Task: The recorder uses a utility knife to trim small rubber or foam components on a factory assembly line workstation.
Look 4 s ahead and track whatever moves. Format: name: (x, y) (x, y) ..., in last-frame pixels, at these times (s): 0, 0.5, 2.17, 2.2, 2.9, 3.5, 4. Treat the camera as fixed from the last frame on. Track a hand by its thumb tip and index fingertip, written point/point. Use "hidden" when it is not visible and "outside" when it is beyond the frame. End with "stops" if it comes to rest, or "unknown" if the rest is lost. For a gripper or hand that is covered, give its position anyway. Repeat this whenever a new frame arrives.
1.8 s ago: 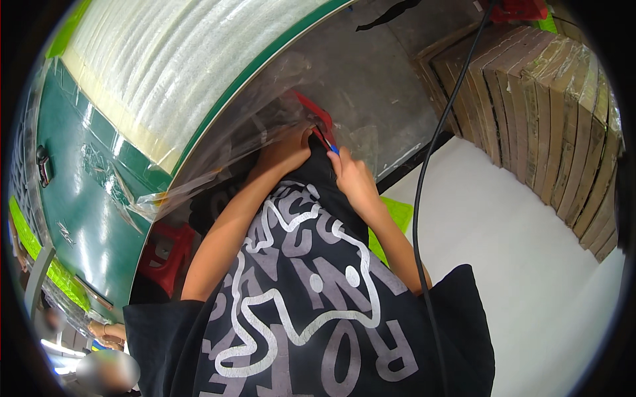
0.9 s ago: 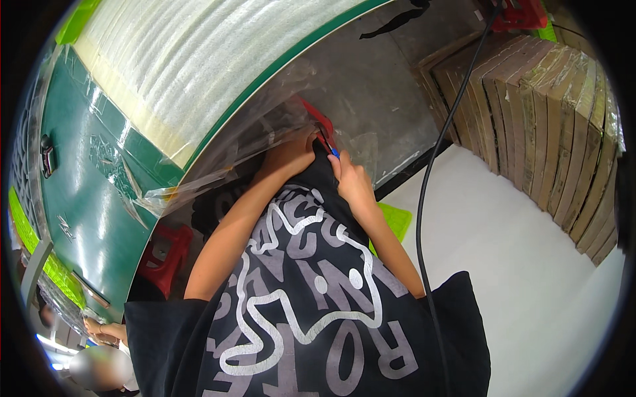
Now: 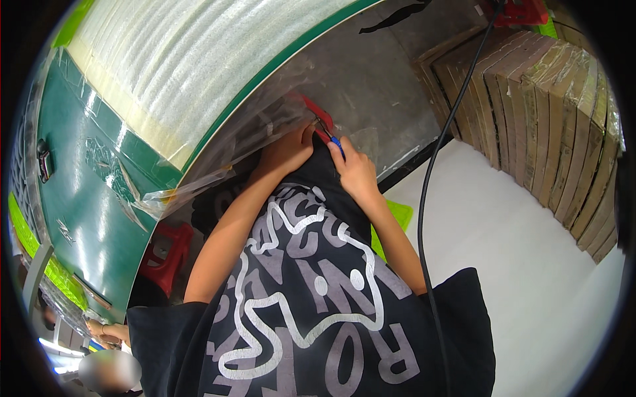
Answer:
blue-handled utility knife: (335, 140) (337, 139) (340, 121) (341, 123) (343, 132) (335, 141) (335, 140)
small cream rubber strip: hidden hidden (308, 116) (308, 115) (317, 120) stops
left hand: (309, 129)/(311, 124) (311, 128)/(308, 131) (304, 118)/(303, 121) (305, 119)/(303, 123) (311, 127)/(307, 141) stops
right hand: (331, 147)/(342, 150) (332, 143)/(339, 148) (336, 123)/(338, 125) (340, 124)/(343, 127) (333, 132)/(338, 135) (325, 142)/(332, 146) (327, 140)/(334, 145)

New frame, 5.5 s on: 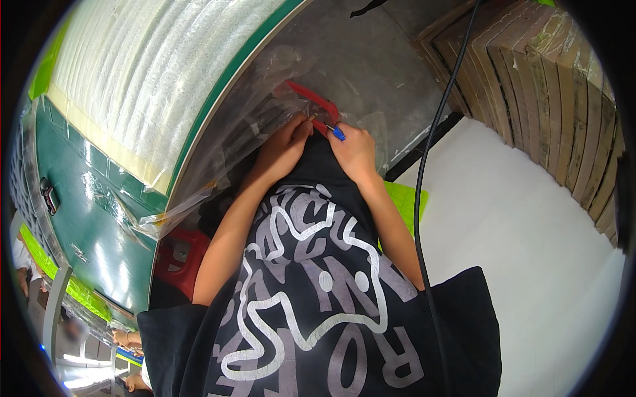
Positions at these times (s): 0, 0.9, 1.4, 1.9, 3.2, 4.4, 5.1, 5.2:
blue-handled utility knife: hidden (369, 146) (383, 168) (383, 166) (379, 157) (324, 117) stops
small cream rubber strip: (311, 118) (340, 134) (349, 163) (347, 162) (343, 148) hidden hidden hidden
left hand: (309, 126)/(307, 131) (335, 146)/(333, 152) (348, 174)/(344, 178) (344, 173)/(343, 175) (338, 161)/(336, 160) (307, 114)/(306, 114) (306, 116)/(303, 119) (306, 118)/(304, 121)

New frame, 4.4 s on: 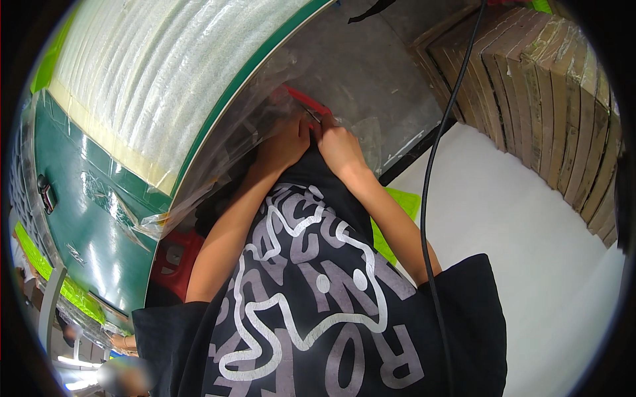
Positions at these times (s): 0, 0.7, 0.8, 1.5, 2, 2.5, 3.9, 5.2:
right hand: (316, 126)/(325, 122) (317, 131)/(325, 130) (316, 129)/(324, 128) (316, 128)/(323, 131) (320, 133)/(326, 137) (315, 126)/(320, 131) (317, 132)/(323, 138) (317, 135)/(325, 138)

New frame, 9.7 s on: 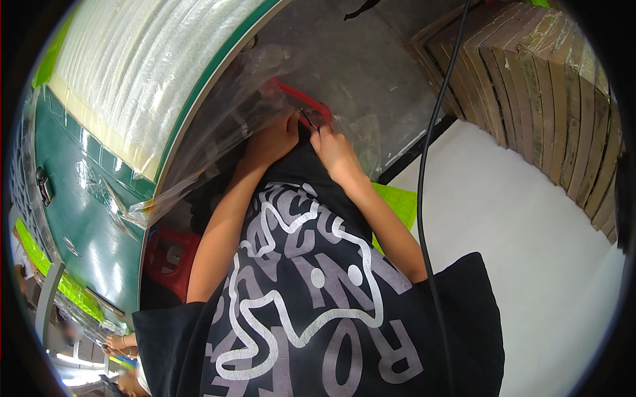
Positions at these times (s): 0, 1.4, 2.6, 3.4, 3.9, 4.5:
blue-handled utility knife: (313, 127) (310, 121) (354, 117) (328, 133) stops
left hand: (296, 117)/(294, 118) (294, 116)/(293, 117) (312, 118)/(308, 115) (302, 119)/(299, 117) stops
right hand: (312, 130)/(322, 134) (308, 123)/(317, 128) (342, 124)/(345, 113) (321, 136)/(329, 137) stops

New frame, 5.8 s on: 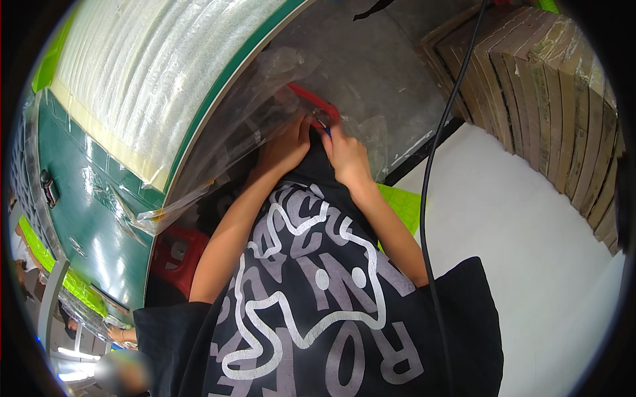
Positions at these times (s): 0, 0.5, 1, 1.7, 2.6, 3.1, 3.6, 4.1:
left hand: (307, 118)/(306, 118) (305, 119)/(304, 119) (304, 122)/(305, 122) (300, 117)/(297, 124) (303, 119)/(297, 130) (312, 124)/(307, 123) stops

